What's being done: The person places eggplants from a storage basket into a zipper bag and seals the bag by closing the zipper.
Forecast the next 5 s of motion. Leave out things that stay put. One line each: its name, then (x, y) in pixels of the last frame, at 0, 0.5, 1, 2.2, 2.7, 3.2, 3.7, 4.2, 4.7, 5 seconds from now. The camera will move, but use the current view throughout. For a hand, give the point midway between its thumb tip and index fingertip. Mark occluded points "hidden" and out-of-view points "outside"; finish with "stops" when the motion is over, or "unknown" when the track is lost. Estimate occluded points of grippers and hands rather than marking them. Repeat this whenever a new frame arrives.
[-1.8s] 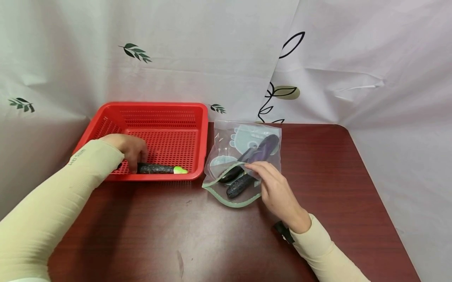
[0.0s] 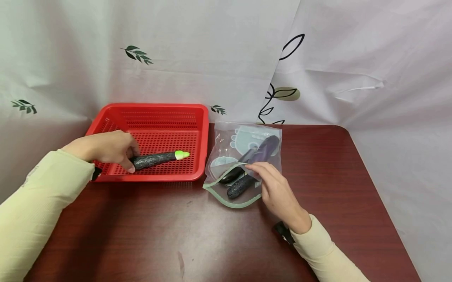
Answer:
dark eggplant with bright green stem: (157, 160) (159, 161) (162, 164) (181, 182) (190, 185) (195, 191) (204, 192) (214, 190) (221, 185) (226, 185)
left hand: (131, 166) (133, 170) (136, 174) (155, 195) (163, 200) (167, 207) (179, 210) (189, 212) (200, 207) (210, 205)

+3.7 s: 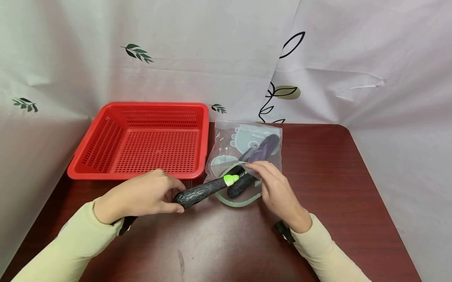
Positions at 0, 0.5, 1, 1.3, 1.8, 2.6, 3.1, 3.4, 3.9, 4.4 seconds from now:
dark eggplant with bright green stem: (204, 190) (214, 188) (221, 184) (226, 183) (235, 176) (245, 173) (249, 171) (250, 172) (249, 170) (251, 167)
left hand: (179, 208) (189, 210) (199, 205) (210, 203) (222, 195) (229, 177) (230, 183) (227, 187) (220, 194) (219, 186)
right hand: (252, 171) (253, 171) (253, 170) (253, 171) (252, 170) (251, 176) (259, 190) (270, 200) (287, 182) (294, 169)

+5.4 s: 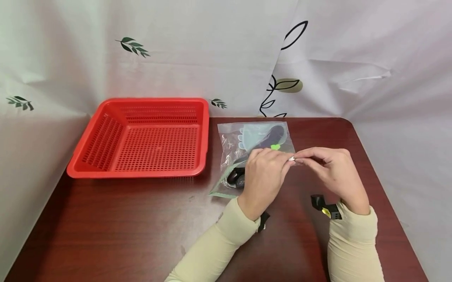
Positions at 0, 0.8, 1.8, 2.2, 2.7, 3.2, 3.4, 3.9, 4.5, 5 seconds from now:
dark eggplant with bright green stem: (241, 172) (239, 172) (266, 146) (266, 145) stops
clear zipper bag with green seal: (252, 154) (252, 154) (253, 150) (253, 150) (255, 148) stops
left hand: (293, 157) (288, 156) (284, 155) (282, 155) (280, 154) (277, 153) (276, 153) (275, 153) (272, 153) (270, 153)
right hand: (295, 161) (294, 158) (299, 154) (301, 153) (302, 153) stops

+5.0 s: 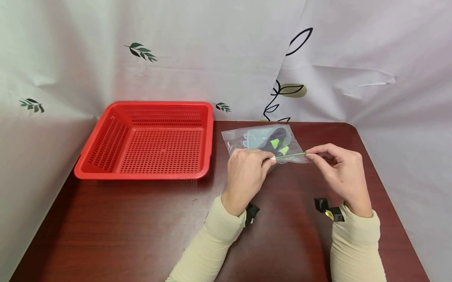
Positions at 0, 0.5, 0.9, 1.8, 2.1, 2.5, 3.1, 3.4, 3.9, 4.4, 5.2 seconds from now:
left hand: (273, 157) (272, 157) (270, 157) (266, 156) (265, 156) (262, 156) (259, 155) (258, 155) (256, 155) (254, 154) (251, 155)
right hand: (309, 156) (309, 155) (311, 154) (314, 153) (315, 153) (316, 152) (317, 151) (318, 151) (319, 150) stops

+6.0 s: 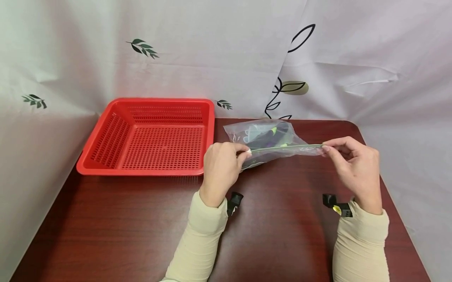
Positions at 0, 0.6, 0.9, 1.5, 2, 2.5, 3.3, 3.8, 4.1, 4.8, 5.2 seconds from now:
left hand: (248, 151) (245, 151) (244, 151) (242, 151) (239, 150) (235, 150) (231, 149) (227, 148) (225, 147) (220, 146) (218, 146)

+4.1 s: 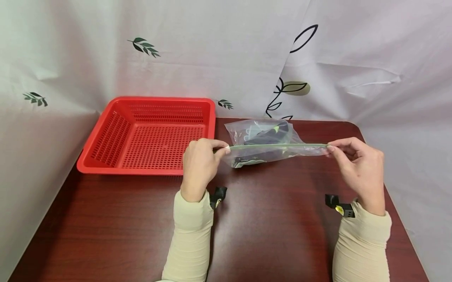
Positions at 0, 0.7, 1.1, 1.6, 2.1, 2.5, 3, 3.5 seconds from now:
dark eggplant with bright green stem: (261, 138) (261, 138) (261, 138) (261, 138) (261, 143) (261, 148) (264, 153) (263, 156)
clear zipper bag with green seal: (266, 143) (266, 143) (266, 143) (266, 143) (264, 146) (264, 153) (264, 159) (264, 163)
left hand: (226, 147) (221, 146) (219, 145) (218, 145) (213, 156) (212, 171) (210, 195) (215, 205)
right hand: (328, 147) (329, 147) (329, 147) (329, 150) (323, 169) (318, 183) (319, 197) (314, 207)

